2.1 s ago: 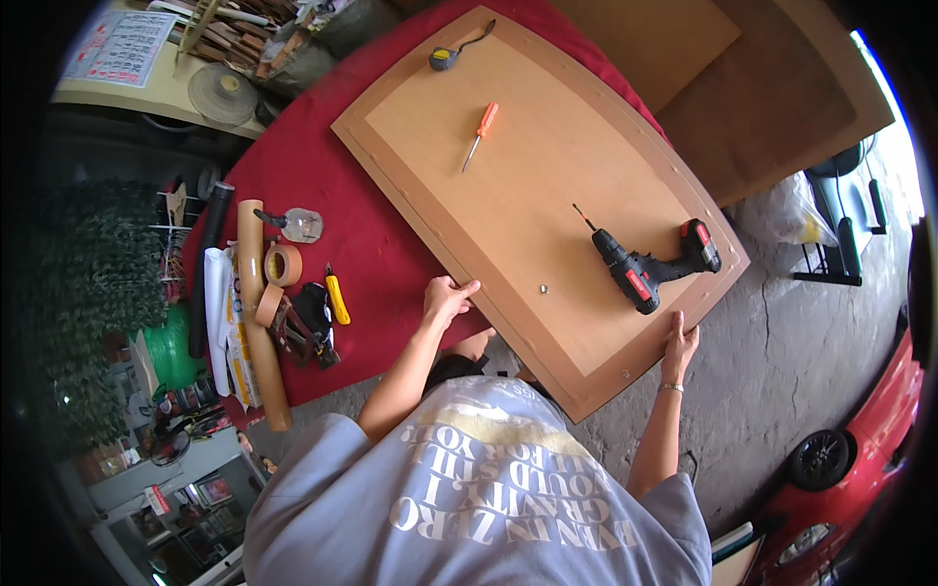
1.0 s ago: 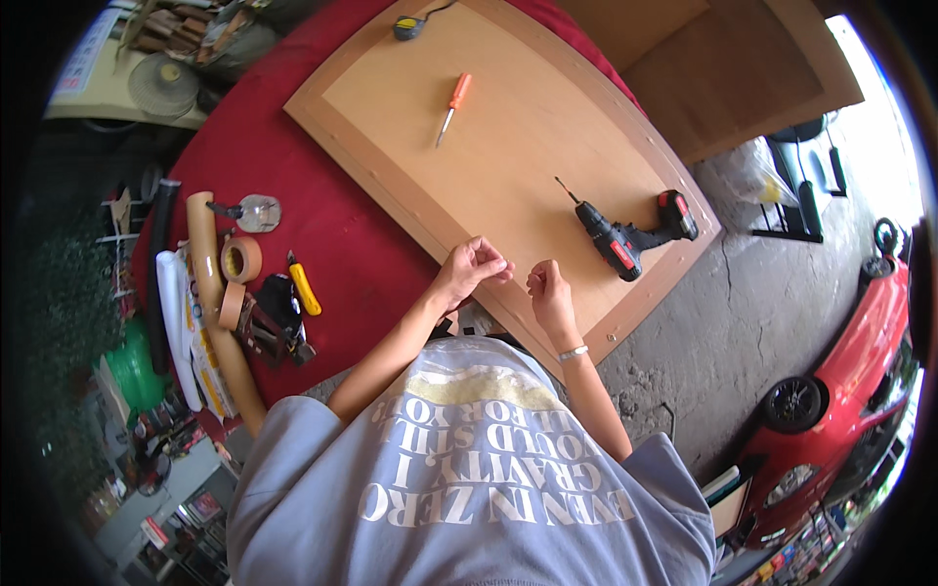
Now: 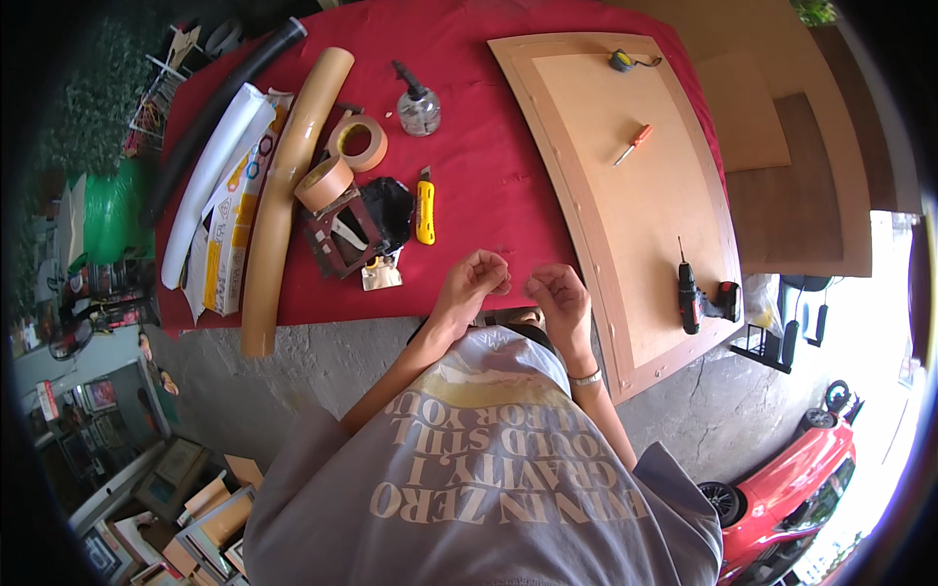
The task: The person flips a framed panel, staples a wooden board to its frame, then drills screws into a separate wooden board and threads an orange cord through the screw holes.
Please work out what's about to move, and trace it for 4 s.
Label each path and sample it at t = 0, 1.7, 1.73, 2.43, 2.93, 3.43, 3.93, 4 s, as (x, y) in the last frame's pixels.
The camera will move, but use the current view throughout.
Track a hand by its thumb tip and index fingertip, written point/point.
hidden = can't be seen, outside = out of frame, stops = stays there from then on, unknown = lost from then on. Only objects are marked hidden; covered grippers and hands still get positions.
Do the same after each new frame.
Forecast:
black and red cordless drill: (698, 299) (665, 261) (661, 254) (675, 178) (642, 25) (640, 13) (635, 7) (633, 7)
small metal hanger with screw: (509, 280) (579, 114) (581, 110) (576, 87) (551, 31) stops
left hand: (505, 268)/(505, 267) (566, 137)/(558, 132) (568, 134)/(557, 128) (579, 105)/(561, 103) (556, 38)/(542, 43) stops
right hand: (534, 280)/(532, 278) (660, 267)/(658, 270) (657, 259)/(655, 261) (659, 176)/(654, 159) (620, 29)/(620, 30) (621, 18)/(621, 16) (612, 12)/(618, 13) (610, 11)/(617, 13)

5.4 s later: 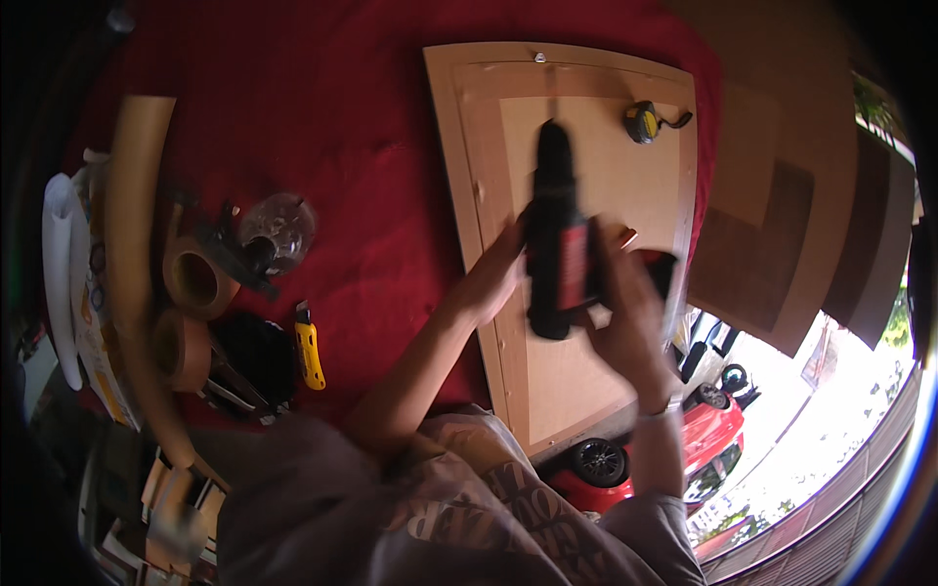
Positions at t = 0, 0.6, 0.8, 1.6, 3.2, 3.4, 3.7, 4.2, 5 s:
black and red cordless drill: (564, 249) (368, 367) (361, 351) (374, 392) stops
orange-handled screwdriver: (626, 237) (634, 208) hidden hidden hidden hidden hidden hidden hidden
yellow and black tape measure: (640, 122) (640, 122) (657, 122) (402, 340) hidden hidden hidden hidden hidden
left hand: (494, 202)/(544, 200) (344, 355)/(381, 347) (358, 362)/(340, 343) (374, 444)/(370, 440) (421, 480)/(422, 476) (408, 502)/(408, 496) (372, 511)/(372, 501) (395, 548)/(393, 541) (365, 569)/(359, 565)
right hand: (581, 300)/(601, 223) (635, 180)/(648, 176) (637, 113)/(656, 114) (398, 248)/(430, 213) (306, 436)/(306, 428) (270, 480)/(269, 476) (288, 536)/(287, 532) (336, 544)/(329, 541) (377, 544)/(370, 547)

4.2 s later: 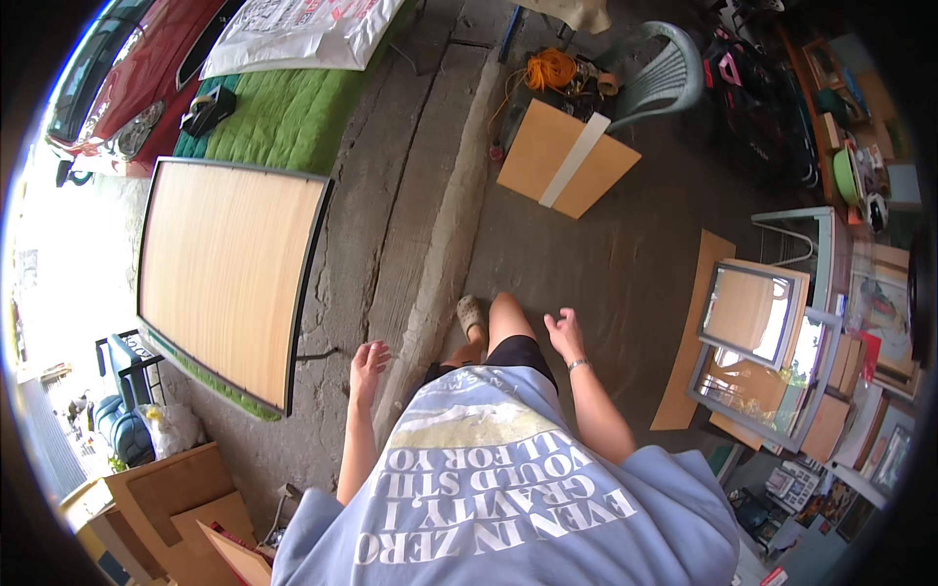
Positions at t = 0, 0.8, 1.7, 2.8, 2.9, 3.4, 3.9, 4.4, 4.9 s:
bundle of orange cord: (550, 70) (553, 71) (432, 49) outside outside outside outside outside (254, 578)
left hand: (376, 347)/(382, 346) (453, 400)/(460, 410) (466, 118)/(421, 110) (397, 579)/(384, 569) outside outside outside outside (263, 575)/(265, 581)
right hand: (545, 314)/(562, 308) (529, 81)/(552, 74) (452, 96)/(454, 60) (289, 563)/(289, 565) (276, 562)/(279, 565) outside outside (285, 573)/(284, 568) (273, 562)/(273, 559)

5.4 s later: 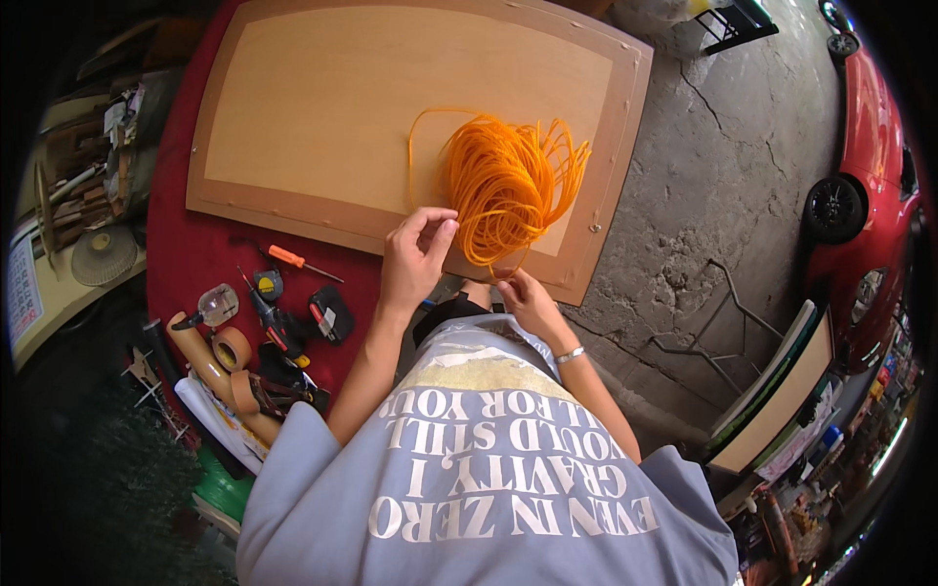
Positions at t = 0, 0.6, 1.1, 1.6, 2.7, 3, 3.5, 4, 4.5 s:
left hand: (454, 222)/(453, 216) (493, 221)/(501, 201) (485, 212)/(489, 199) (492, 199)/(491, 160) (484, 198)/(484, 192) (484, 186)/(480, 182) (467, 163)/(466, 158) (374, 277)/(372, 284) (134, 305)/(161, 321)
right hand: (499, 284)/(497, 285) (531, 296)/(527, 288) (524, 261)/(520, 259) (527, 257)/(524, 252) (533, 247)/(530, 245) (537, 263)/(534, 264) (535, 258)/(534, 251) (476, 263)/(453, 264) (458, 300)/(461, 299)

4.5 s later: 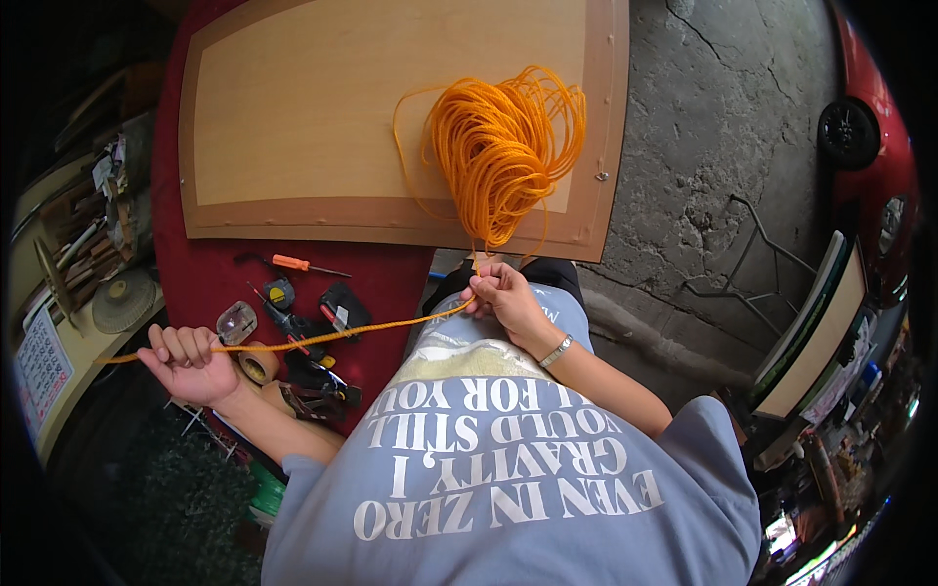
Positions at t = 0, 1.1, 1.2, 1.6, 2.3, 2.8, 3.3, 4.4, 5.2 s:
bundle of orange cord: (501, 149) (497, 150) (497, 150) (496, 149) (499, 153) (504, 161) (508, 159) (479, 177) (501, 151)
left hand: (144, 348)/(172, 356) (454, 229)/(452, 222) (445, 215)/(444, 209) (448, 218)/(450, 214) (434, 221)/(439, 211) (439, 223)/(442, 216) (451, 219)/(453, 210) (413, 146)/(424, 149) (358, 273)/(360, 268)
right hand: (469, 275)/(473, 273) (472, 269)/(471, 273) (483, 268)/(482, 268) (582, 186)/(578, 184) (536, 156)/(532, 150) (524, 161)/(516, 161) (529, 162)/(525, 155) (645, 79)/(636, 51) outside

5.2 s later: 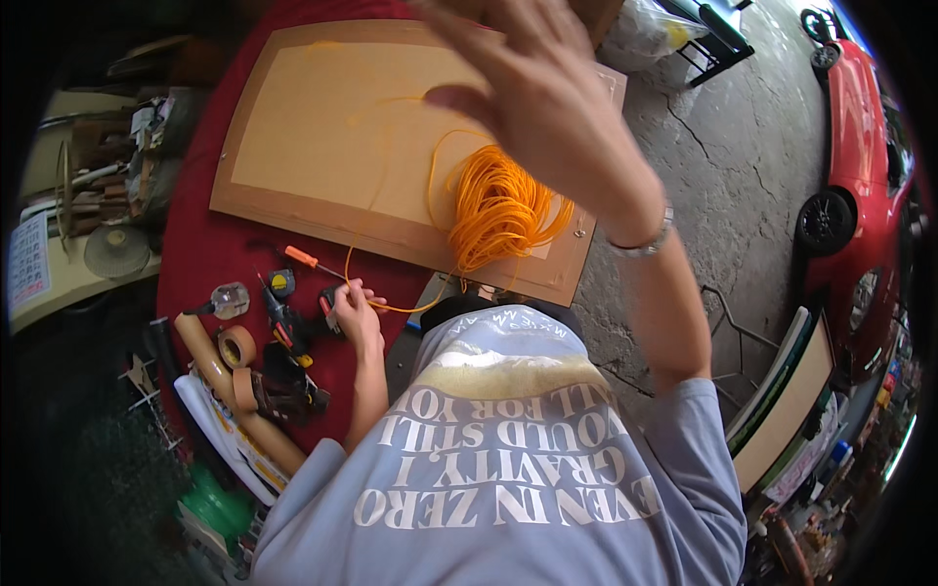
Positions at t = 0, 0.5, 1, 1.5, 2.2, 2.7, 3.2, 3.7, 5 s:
bundle of orange cord: (501, 205) (501, 199) (502, 201) (501, 199) (528, 211) (504, 220) (283, 278) (258, 137) (300, 80)
left hand: (359, 281)/(360, 279) (440, 284)/(433, 279) (446, 263)/(442, 257) (451, 253)/(442, 245) (324, 477)/(328, 471) outside (563, 434)/(562, 427) (601, 355)/(606, 359) (575, 227)/(561, 235)
right hand: (564, 68)/(562, 28) (569, 239)/(563, 234) (571, 233)/(567, 227) (530, 200)/(530, 195) (596, 58)/(587, 66) (532, 210)/(549, 221) (570, 425)/(535, 406) (630, 312)/(608, 311) (558, 210)/(555, 216)

